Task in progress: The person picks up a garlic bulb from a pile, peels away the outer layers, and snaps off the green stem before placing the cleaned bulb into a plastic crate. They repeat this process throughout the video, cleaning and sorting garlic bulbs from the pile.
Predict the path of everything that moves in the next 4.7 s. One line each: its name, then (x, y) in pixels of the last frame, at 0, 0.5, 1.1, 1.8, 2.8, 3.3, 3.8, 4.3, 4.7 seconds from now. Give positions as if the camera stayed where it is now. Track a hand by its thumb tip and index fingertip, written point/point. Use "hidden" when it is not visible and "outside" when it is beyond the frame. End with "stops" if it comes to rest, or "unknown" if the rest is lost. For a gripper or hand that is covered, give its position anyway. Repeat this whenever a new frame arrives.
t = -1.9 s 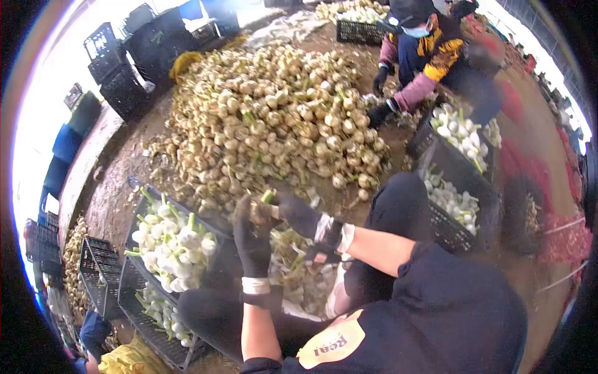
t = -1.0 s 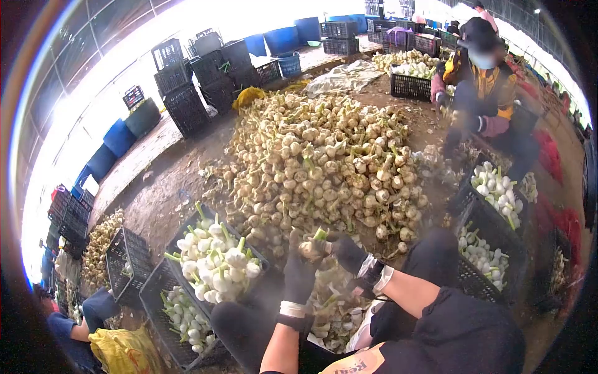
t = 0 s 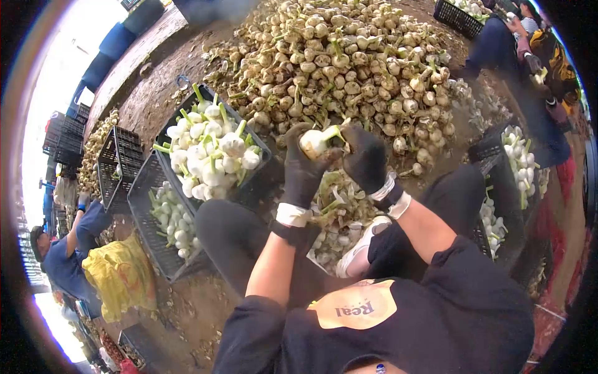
garlic bulb with short green stem: (314, 143) (316, 151) (317, 152) (310, 152) (279, 145) hidden hidden hidden hidden
left hand: (332, 150)/(305, 122) (328, 166)/(311, 134) (320, 160)/(301, 134) (304, 143)/(302, 133) (282, 153)/(271, 134) (199, 129)/(228, 115) (290, 128)/(294, 122) (313, 138)/(314, 129) (322, 146)/(313, 132)
right hand: (325, 145)/(336, 128) (343, 140)/(330, 120) (333, 141)/(330, 136) (319, 144)/(324, 141) (306, 194)/(304, 187) (346, 164)/(341, 159) (391, 139)/(395, 138) (385, 140)/(391, 138) (358, 132)/(355, 129)

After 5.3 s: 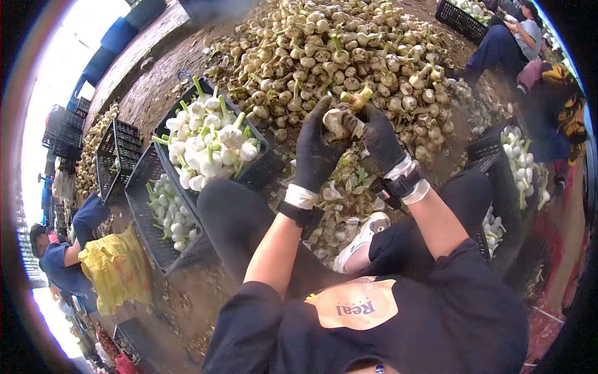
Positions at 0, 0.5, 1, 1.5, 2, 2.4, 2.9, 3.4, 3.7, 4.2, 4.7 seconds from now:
garlic bulb with green stem: (336, 121) (333, 122) (323, 125) (327, 130) (315, 133) (319, 140) (317, 137) (314, 132) (317, 139) (326, 139) (317, 136)
left hand: (346, 137)/(322, 100) (338, 132)/(309, 96) (339, 129)/(327, 115) (339, 148)/(322, 110) (325, 143)/(307, 120) (329, 156)/(318, 129) (310, 129)/(306, 113) (301, 125)/(305, 116) (315, 124)/(313, 116) (322, 126)/(322, 112) (316, 123)/(311, 112)
right hand: (340, 116)/(337, 111) (344, 115)/(335, 117) (344, 117)/(346, 111) (349, 117)/(348, 108) (346, 131)/(334, 115) (334, 138)/(335, 127) (331, 148)/(332, 145) (328, 127)/(325, 117) (330, 134)/(331, 129) (333, 127)/(336, 121) (328, 137)/(332, 132)

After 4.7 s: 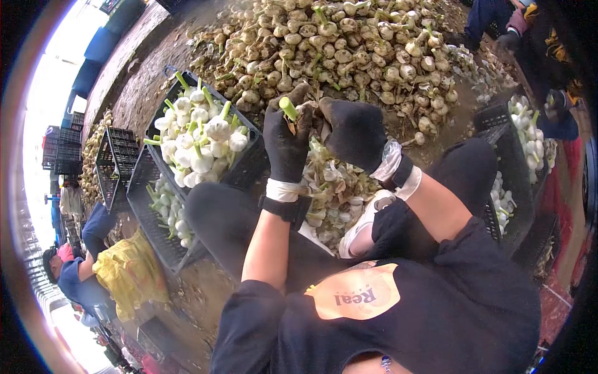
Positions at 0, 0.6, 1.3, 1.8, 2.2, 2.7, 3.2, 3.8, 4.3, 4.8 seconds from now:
garlic bulb with green stem: (303, 120) (292, 123) (200, 110) hidden hidden hidden hidden hidden hidden hidden
garlic bulb with green stem: hidden hidden hidden hidden (311, 81) (315, 83) (313, 88) (302, 94) (305, 101) (319, 108)
left hand: (300, 105)/(294, 93) (292, 121)/(265, 101) (210, 111)/(195, 99) (280, 103)/(272, 76) (312, 95)/(297, 72) (321, 96)/(298, 64) (328, 104)/(301, 70) (293, 94)/(291, 79) (319, 110)/(297, 85) (319, 131)/(305, 91)
right hand: (315, 120)/(320, 114) (313, 121)/(308, 110) (330, 106)/(331, 104) (388, 82)/(392, 82) (331, 78)/(321, 71) (322, 78)/(317, 79) (327, 75)/(315, 80) (316, 86)/(311, 81) (328, 89)/(325, 79) (326, 86)/(324, 71)

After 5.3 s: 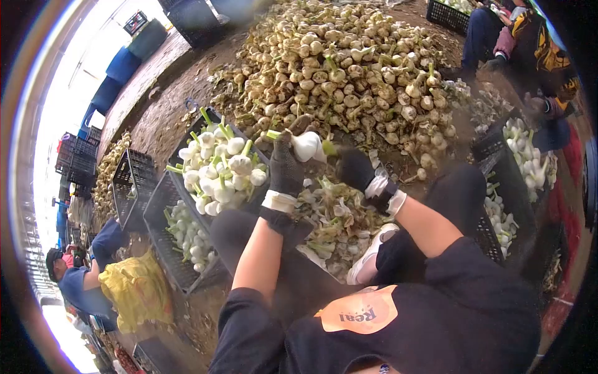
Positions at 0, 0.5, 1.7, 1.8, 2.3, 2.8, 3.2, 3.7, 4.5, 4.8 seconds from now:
garlic bulb with green stem: (307, 146) (299, 133) (301, 136) (300, 135) (211, 151) hidden hidden hidden hidden hidden
garlic bulb with long green stem: hidden hidden hidden hidden hidden hidden (321, 121) (316, 133) (308, 141) (323, 148)
left hand: (284, 132)/(299, 128) (290, 131)/(297, 122) (288, 133)/(298, 127) (282, 131)/(291, 126) (227, 146)/(203, 130) (280, 140)/(284, 128) (325, 137)/(302, 112) (323, 143)/(308, 118) (323, 146)/(303, 123) (322, 166)/(313, 128)
right hand: (328, 159)/(325, 152) (303, 147)/(301, 141) (324, 140)/(327, 131) (324, 143)/(327, 141) (357, 154)/(358, 149) (408, 81)/(413, 82) (333, 105)/(328, 111) (328, 131)/(321, 135) (324, 137)/(326, 125) (336, 119)/(342, 113)

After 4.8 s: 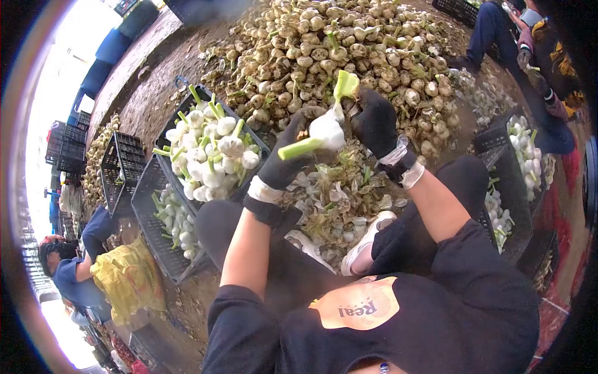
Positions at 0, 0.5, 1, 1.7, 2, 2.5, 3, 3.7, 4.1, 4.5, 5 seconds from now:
garlic bulb with long green stem: (326, 132) (286, 121) (278, 116) hidden hidden hidden hidden hidden hidden hidden hidden
garlic bulb with thin green stem: hidden hidden hidden hidden hidden (312, 103) (328, 113) (327, 112) (325, 118) (318, 121) (325, 130)
left hand: (326, 154)/(316, 109) (295, 127)/(268, 108) (252, 108)/(271, 99) (223, 115)/(201, 100) (273, 115)/(263, 95) (324, 115)/(310, 90) (342, 127)/(311, 81) (335, 121)/(311, 83) (317, 117)/(314, 96) (338, 126)/(309, 100) (330, 150)/(317, 113)
right hand: (341, 100)/(347, 94) (339, 145)/(327, 128) (310, 148)/(312, 125) (378, 90)/(384, 88) (379, 67)/(385, 63) (337, 86)/(328, 81) (340, 105)/(328, 101) (337, 104)/(327, 102) (342, 112)/(335, 101) (342, 118)/(338, 105) (347, 117)/(337, 99)

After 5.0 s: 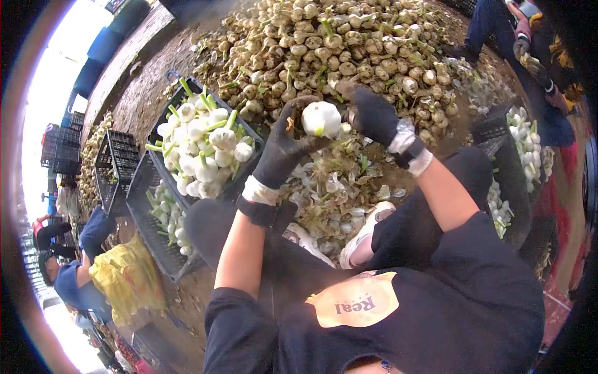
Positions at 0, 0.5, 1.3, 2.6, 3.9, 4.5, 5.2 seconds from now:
garlic bulb with thin green stem: (320, 119) (308, 113) (293, 106) (268, 114) (192, 126) hidden hidden
garlic bulb with pale stem: hidden hidden hidden hidden hidden (333, 80) (294, 110)
left hand: (326, 141)/(312, 101) (298, 116)/(288, 92) (295, 107)/(283, 100) (273, 116)/(269, 103) (201, 127)/(175, 119) (297, 113)/(277, 85) (308, 119)/(282, 91)
right hand: (343, 105)/(333, 87) (326, 110)/(325, 106) (301, 115)/(306, 106) (301, 120)/(299, 117) (350, 119)/(346, 105) (343, 58)/(349, 56) (307, 104)/(302, 103)

